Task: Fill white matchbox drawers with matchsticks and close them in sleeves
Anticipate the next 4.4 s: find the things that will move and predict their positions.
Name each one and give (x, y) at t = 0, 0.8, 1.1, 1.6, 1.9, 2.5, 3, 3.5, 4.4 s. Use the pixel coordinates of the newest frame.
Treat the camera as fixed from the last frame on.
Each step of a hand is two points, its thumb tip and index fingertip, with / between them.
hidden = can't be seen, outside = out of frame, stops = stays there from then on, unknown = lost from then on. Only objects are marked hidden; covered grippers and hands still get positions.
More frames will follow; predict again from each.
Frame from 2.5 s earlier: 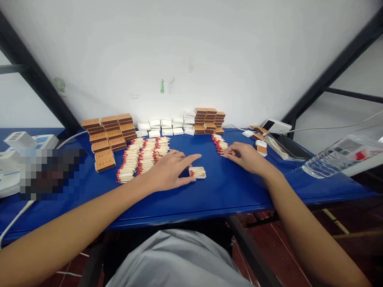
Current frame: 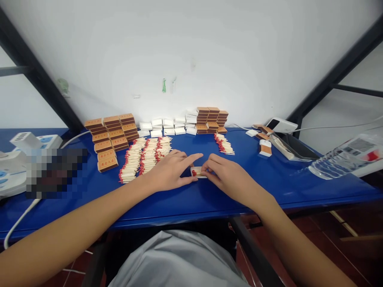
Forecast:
red-tipped matchstick: hidden hidden hidden (224, 153) (223, 154) (197, 169) hidden hidden hidden
right hand: (205, 171)/(204, 176) (230, 154)/(231, 158) (230, 152)/(232, 155) (224, 152)/(226, 154) (223, 153)/(223, 155) (203, 168)/(204, 171) (230, 146)/(232, 150) (228, 152)/(230, 155) (228, 158)/(233, 162)

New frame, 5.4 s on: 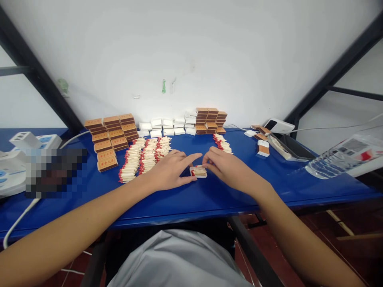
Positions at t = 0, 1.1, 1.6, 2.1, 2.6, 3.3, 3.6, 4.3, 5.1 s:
red-tipped matchstick: hidden (228, 154) (228, 155) (202, 169) hidden hidden hidden hidden hidden
red-tipped matchstick: hidden (230, 160) (230, 160) hidden hidden (226, 157) (225, 155) (196, 172) hidden
right hand: (206, 163)/(206, 167) (226, 153)/(230, 156) (228, 155)/(233, 158) (208, 168)/(211, 171) (212, 156)/(214, 161) (225, 154)/(228, 157) (226, 154)/(228, 156) (203, 171)/(202, 176) (227, 153)/(230, 156)

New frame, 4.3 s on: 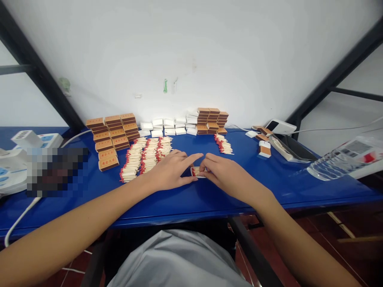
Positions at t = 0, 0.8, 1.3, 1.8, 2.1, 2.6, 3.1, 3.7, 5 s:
red-tipped matchstick: hidden (228, 154) (228, 156) (226, 157) (225, 157) (219, 158) hidden hidden hidden
red-tipped matchstick: hidden hidden hidden hidden hidden hidden hidden (226, 152) (211, 163)
right hand: (204, 171)/(203, 176) (229, 154)/(231, 157) (232, 156)/(234, 160) (226, 154)/(231, 159) (226, 155)/(231, 157) (224, 157)/(225, 161) (208, 165)/(208, 170) (226, 152)/(229, 155) (213, 163)/(216, 166)

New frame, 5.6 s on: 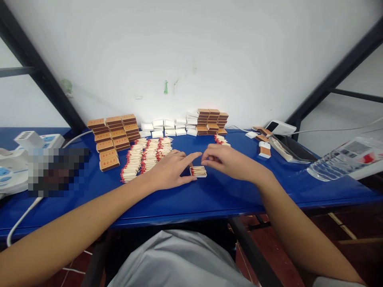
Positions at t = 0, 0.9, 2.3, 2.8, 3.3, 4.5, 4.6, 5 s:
red-tipped matchstick: hidden hidden hidden (227, 152) (225, 154) (198, 168) hidden hidden
left hand: (196, 177)/(202, 156) (196, 178)/(202, 156) (195, 177)/(201, 155) (195, 178)/(200, 156) (195, 178)/(201, 156) (197, 178)/(202, 156) (195, 178)/(201, 158) (196, 178)/(197, 171)
right hand: (203, 161)/(206, 165) (224, 153)/(225, 155) (227, 144)/(230, 149) (227, 152)/(228, 154) (226, 154)/(228, 156) (203, 162)/(205, 166) (206, 163)/(209, 165) (203, 168)/(206, 170)

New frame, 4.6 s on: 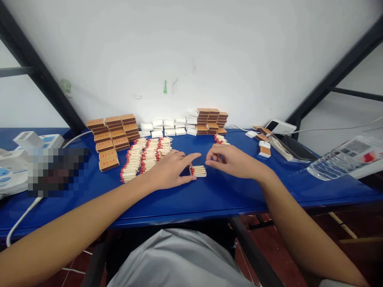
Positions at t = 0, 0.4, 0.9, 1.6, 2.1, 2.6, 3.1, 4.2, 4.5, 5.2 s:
white drawer filled with matches: (198, 171) (198, 172) (199, 172) (199, 172) (199, 172) (199, 171) (198, 171) (181, 146) (180, 144) (185, 146)
orange-brown matchbox sleeve: (212, 126) (212, 126) (212, 126) (212, 126) (212, 126) (212, 126) (212, 126) (200, 138) (196, 138) (195, 139)
left hand: (196, 177)/(201, 158) (196, 178)/(197, 171) (196, 178)/(197, 171) (197, 179)/(196, 172) (197, 177)/(195, 173) (196, 177)/(195, 174) (196, 178)/(198, 163) (180, 151)/(173, 152) (179, 148)/(172, 151) (184, 151)/(178, 150)
right hand: (207, 163)/(209, 165) (203, 168)/(206, 169) (203, 170)/(206, 171) (204, 171)/(205, 172) (204, 167)/(202, 168) (203, 167)/(202, 166) (212, 147)/(213, 149) (199, 132)/(208, 140) (195, 133)/(204, 143) (196, 131)/(199, 141)

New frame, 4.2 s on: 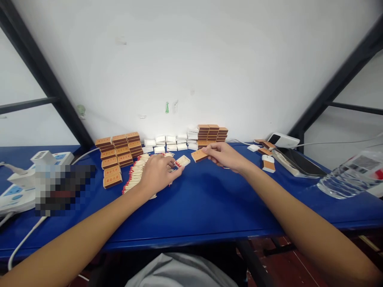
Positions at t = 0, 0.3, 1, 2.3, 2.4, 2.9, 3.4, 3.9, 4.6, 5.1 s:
white drawer filled with matches: (183, 162) (181, 160) (186, 162) (182, 164) (173, 160) hidden hidden hidden hidden hidden
orange-brown matchbox sleeve: (200, 155) (197, 154) (196, 156) (183, 163) (173, 159) (108, 156) (110, 156) (110, 158) (110, 162) (110, 162)
empty white matchbox drawer: hidden hidden hidden (193, 146) (193, 146) (193, 146) (193, 146) (191, 145) (195, 181) (196, 180)
left hand: (182, 167)/(174, 168) (181, 164)/(174, 167) (185, 167)/(179, 166) (180, 170)/(177, 167) (169, 164)/(167, 160) (119, 155)/(113, 154) (122, 150)/(117, 146) (139, 146)/(137, 149) (186, 183)/(182, 167) (193, 185)/(190, 178)
right hand: (199, 148)/(209, 156) (196, 149)/(205, 158) (196, 148)/(200, 156) (192, 152)/(182, 156) (193, 153)/(187, 152) (195, 152)/(192, 159) (194, 152)/(193, 162) (188, 149)/(187, 148) (199, 176)/(201, 179) (228, 170)/(231, 172)

